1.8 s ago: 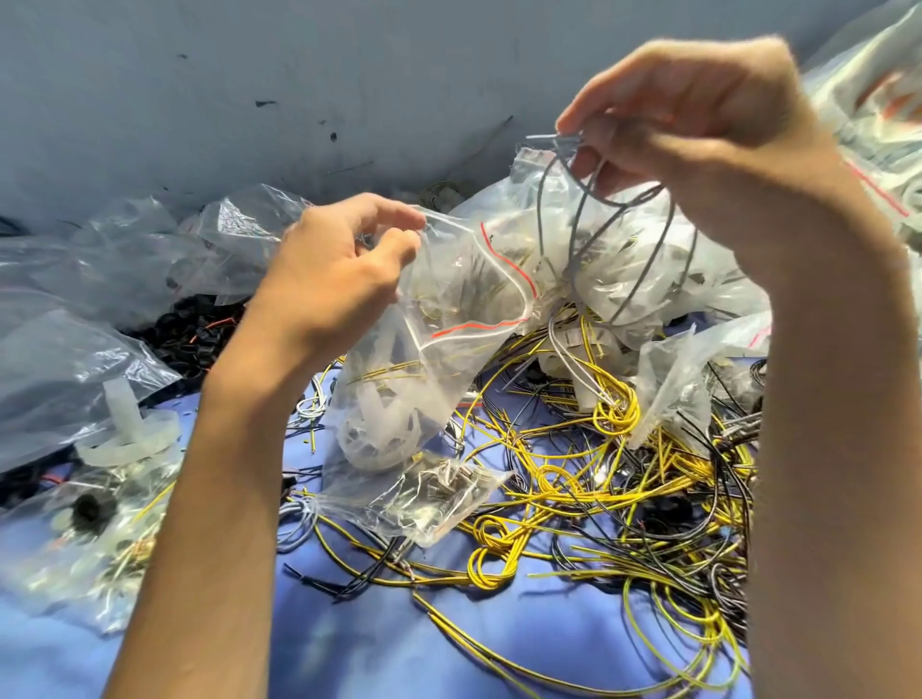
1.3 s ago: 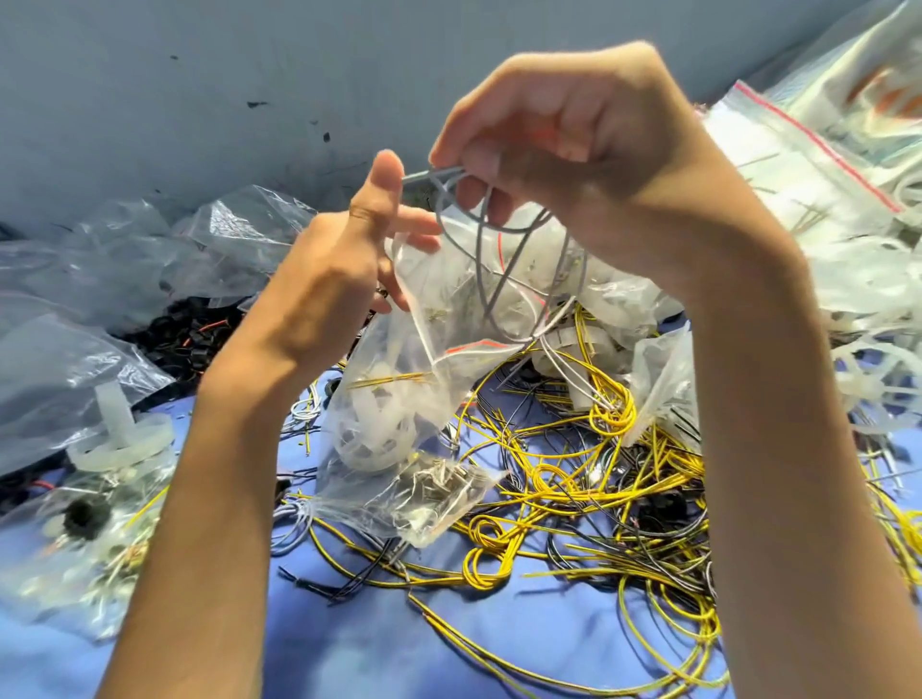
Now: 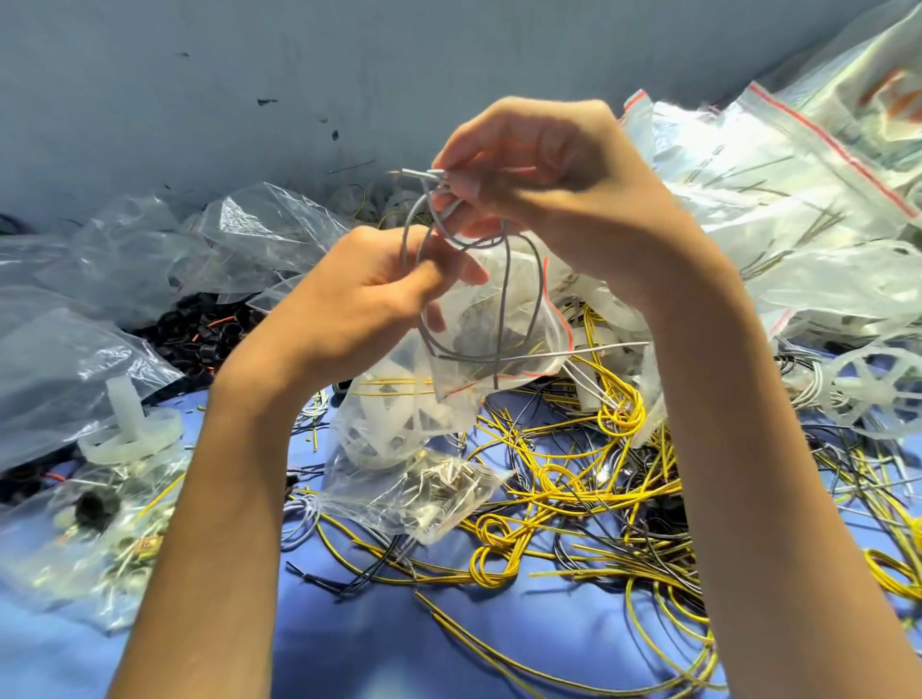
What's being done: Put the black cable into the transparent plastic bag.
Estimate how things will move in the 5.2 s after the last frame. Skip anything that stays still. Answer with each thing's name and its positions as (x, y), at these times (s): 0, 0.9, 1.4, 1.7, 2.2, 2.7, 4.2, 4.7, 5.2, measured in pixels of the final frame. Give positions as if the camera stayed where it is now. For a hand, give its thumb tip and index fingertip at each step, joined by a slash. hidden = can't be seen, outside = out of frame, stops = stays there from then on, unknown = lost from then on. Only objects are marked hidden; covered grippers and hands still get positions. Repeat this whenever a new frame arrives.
transparent zip bag with red strip: (439, 346) (420, 354) (422, 349) (420, 349) (429, 368) (425, 380) (412, 359) (420, 341) (453, 309)
grey looped cable: (473, 267) (431, 289) (473, 267) (486, 263) (472, 318) (482, 319) hidden hidden hidden
left hand: (468, 254)/(487, 284) (394, 177)/(411, 244) (401, 167)/(442, 224) (423, 188)/(446, 225) (454, 268)/(493, 248) (457, 329)/(520, 278) (397, 249)/(448, 213) (390, 239)/(420, 198) (529, 431)/(517, 448)
right hand: (453, 192)/(440, 180) (431, 232)/(427, 275) (474, 237)/(462, 251) (513, 254)/(519, 271) (482, 288)/(477, 299) (477, 278)/(494, 308) (454, 296)/(427, 313) (470, 248)/(438, 252) (517, 302)/(498, 309)

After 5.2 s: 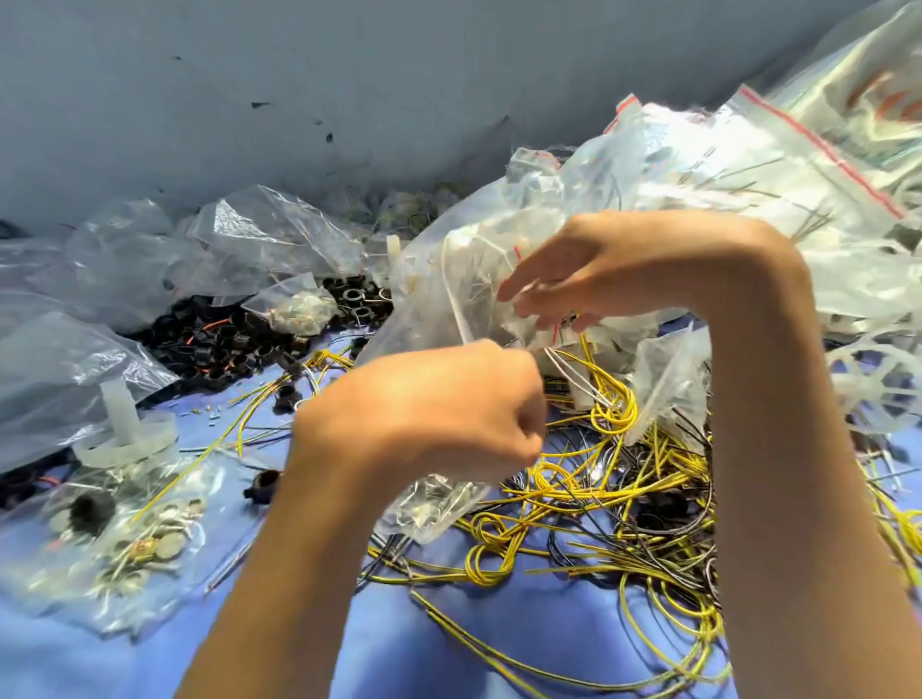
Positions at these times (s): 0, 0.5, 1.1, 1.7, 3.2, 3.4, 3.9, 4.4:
transparent zip bag with red strip: (447, 310) (434, 339) (431, 268) (437, 347) (421, 356) (434, 343) (438, 340) (438, 375)
black knotted cable: hidden hidden (532, 346) (465, 245) (453, 213) (464, 199) (510, 174) hidden
left hand: (522, 429)/(511, 446) (516, 442)/(517, 449) (519, 342)/(532, 337) (442, 251)/(459, 237) (408, 169)/(405, 164) (411, 173)/(424, 160) (447, 181)/(450, 179) (485, 288)/(490, 261)
right hand: (510, 302)/(491, 310) (500, 301)/(486, 302) (484, 249)/(480, 273) (515, 269)/(504, 272) (411, 234)/(391, 187) (432, 211)/(425, 184) (526, 166)/(511, 167) (496, 294)/(494, 287)

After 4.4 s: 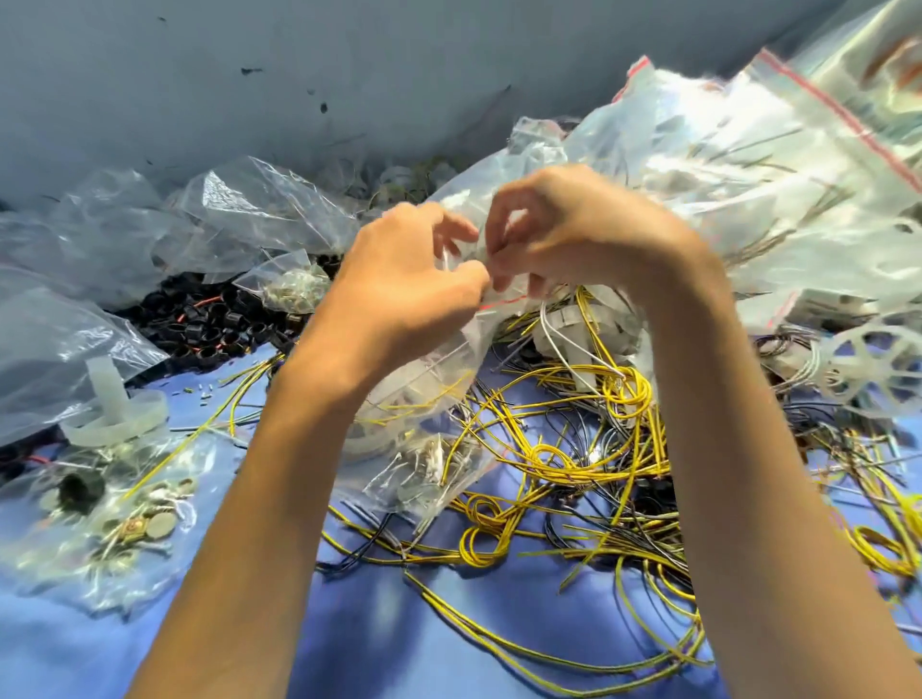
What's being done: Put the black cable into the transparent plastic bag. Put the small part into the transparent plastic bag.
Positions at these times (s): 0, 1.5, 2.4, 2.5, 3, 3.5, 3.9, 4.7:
transparent zip bag with red strip: (432, 353) (398, 331) (370, 299) (369, 303) (358, 308) (373, 318) (374, 314) (386, 309)
black knotted cable: hidden (413, 335) (377, 277) (374, 281) (375, 293) (391, 296) (388, 299) (407, 279)
small clear bag of metal parts: (418, 467) (418, 467) (388, 474) (389, 471) (447, 277) (505, 213) (515, 218) (496, 190)
left hand: (481, 261)/(488, 234) (402, 221)/(445, 191) (314, 166)/(320, 150) (310, 162)/(322, 157) (307, 165)/(323, 154) (353, 236)/(367, 213) (337, 204)/(341, 169) (347, 192)/(369, 172)
right hand: (494, 269)/(492, 262) (442, 296)/(467, 315) (393, 522)/(402, 452) (398, 510)/(420, 451) (448, 238)/(471, 249) (524, 168)/(514, 164) (487, 110)/(536, 167) (494, 122)/(504, 158)

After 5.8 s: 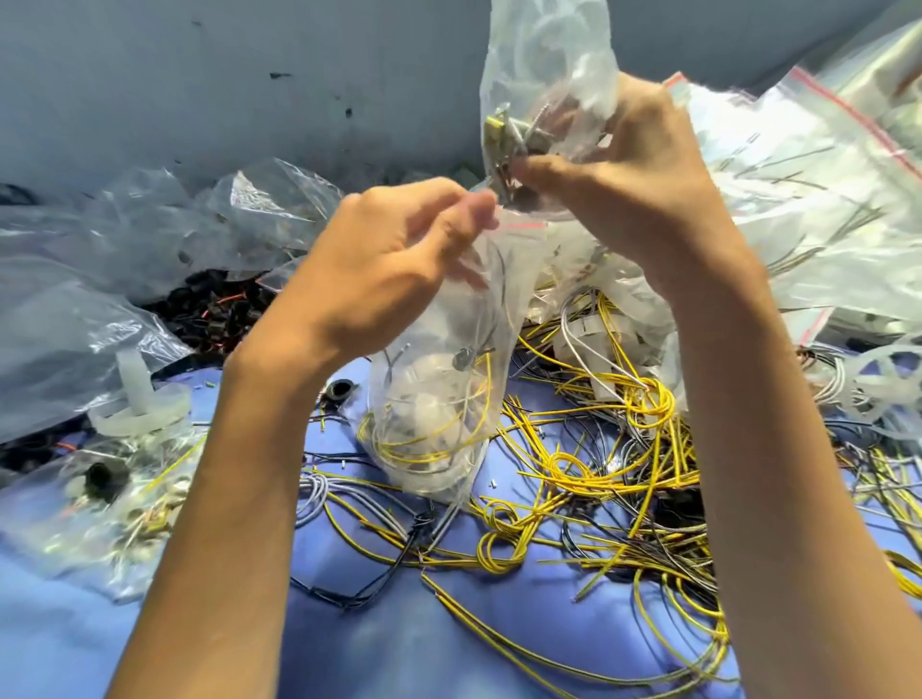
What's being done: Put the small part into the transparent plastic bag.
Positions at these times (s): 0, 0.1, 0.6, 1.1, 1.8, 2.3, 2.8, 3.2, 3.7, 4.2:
transparent zip bag with red strip: (447, 353) (448, 354) (448, 358) (433, 378) (429, 350) (446, 345) (450, 347) (451, 361) (437, 391) (436, 399)
black knotted cable: (487, 303) (488, 303) (490, 264) hidden hidden hidden hidden hidden (499, 234) (498, 235)
small clear bag of metal parts: (540, 115) (547, 114) (547, 111) (461, 276) (448, 379) (460, 388) (465, 391) (465, 393) (462, 415) (461, 417)
small black plastic ring part: (283, 464) (283, 464) (283, 464) (283, 464) (283, 464) (283, 464) (274, 469) (277, 298) (360, 220) hidden
left hand: (492, 194)/(497, 238) (439, 151)/(472, 213) (460, 309)/(461, 323) (444, 266)/(451, 266) (333, 256)/(325, 254) (297, 461)/(304, 441) (288, 470)/(310, 434) (317, 358)/(321, 290) (366, 187)/(327, 130) (437, 321)/(454, 250)
right hand: (513, 160)/(528, 139) (516, 145)/(527, 132) (490, 158)/(502, 131) (440, 301)/(492, 314) (449, 282)/(465, 296) (449, 204)/(475, 261) (444, 222)/(471, 274) (415, 272)/(443, 315) (369, 359)/(370, 376) (373, 375)/(365, 380)

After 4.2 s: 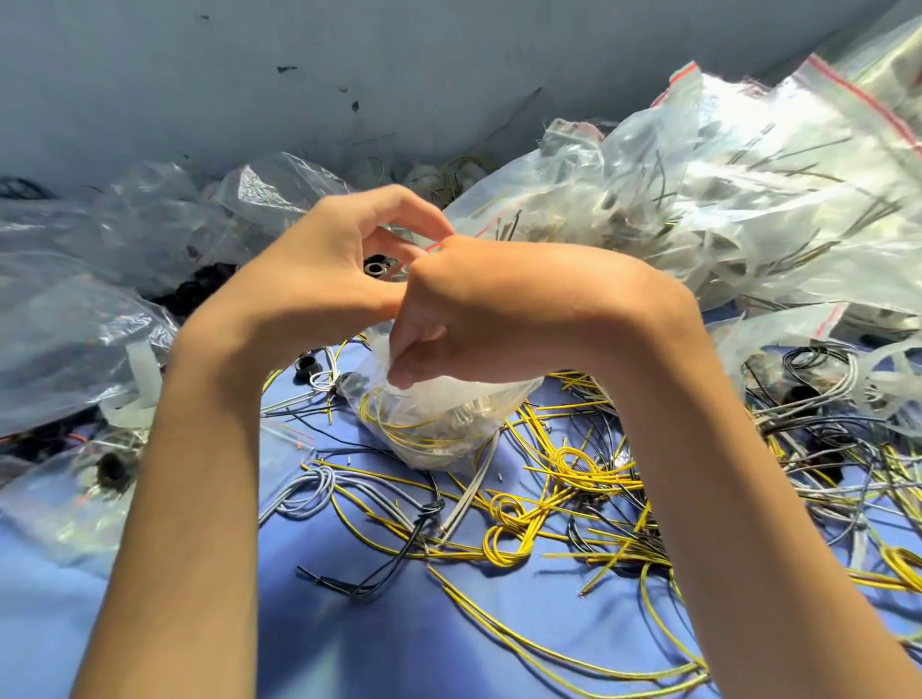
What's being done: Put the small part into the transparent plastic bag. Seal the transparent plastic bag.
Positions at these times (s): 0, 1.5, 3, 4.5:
transparent zip bag with red strip: (444, 392) (455, 311) stops
black knotted cable: (507, 228) (524, 261) (529, 269) (525, 269)
small clear bag of metal parts: (468, 411) (497, 362) (489, 355) (490, 355)
small black plastic ring part: hidden (488, 384) (458, 369) (457, 369)
left hand: (445, 314)/(463, 243) (306, 138)/(338, 167) (347, 197)/(314, 160) (377, 220)/(356, 188)
right hand: (381, 368)/(373, 373) (522, 180)/(523, 177) (564, 213)/(572, 215) (533, 210)/(528, 210)

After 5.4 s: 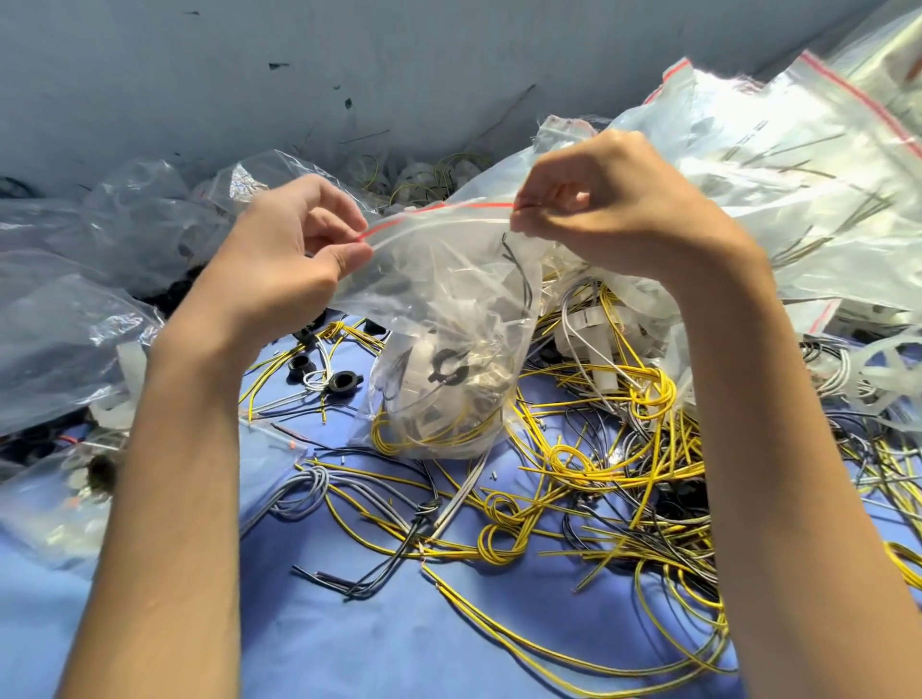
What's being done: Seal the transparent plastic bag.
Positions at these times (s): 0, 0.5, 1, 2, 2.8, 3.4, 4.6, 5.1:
black knotted cable: (517, 274) (516, 274) (519, 278) (523, 282) (522, 282) (529, 294) (526, 279) (515, 277)
small black plastic ring part: (448, 368) (448, 365) (448, 367) (449, 368) (448, 368) (451, 370) (450, 374) (444, 389)
left hand: (372, 242)/(367, 231) (383, 245)/(372, 217) (394, 241)/(382, 210) (424, 247)/(411, 217) (436, 245)/(447, 231) (427, 237)/(450, 231) (420, 216)/(442, 206) (398, 219)/(420, 204)
right hand: (516, 217)/(511, 220) (489, 215)/(494, 225) (481, 220)/(480, 222) (481, 229)/(474, 229) (464, 229)/(458, 233) (470, 227)/(454, 234) (464, 209)/(451, 213) (475, 219)/(458, 215)

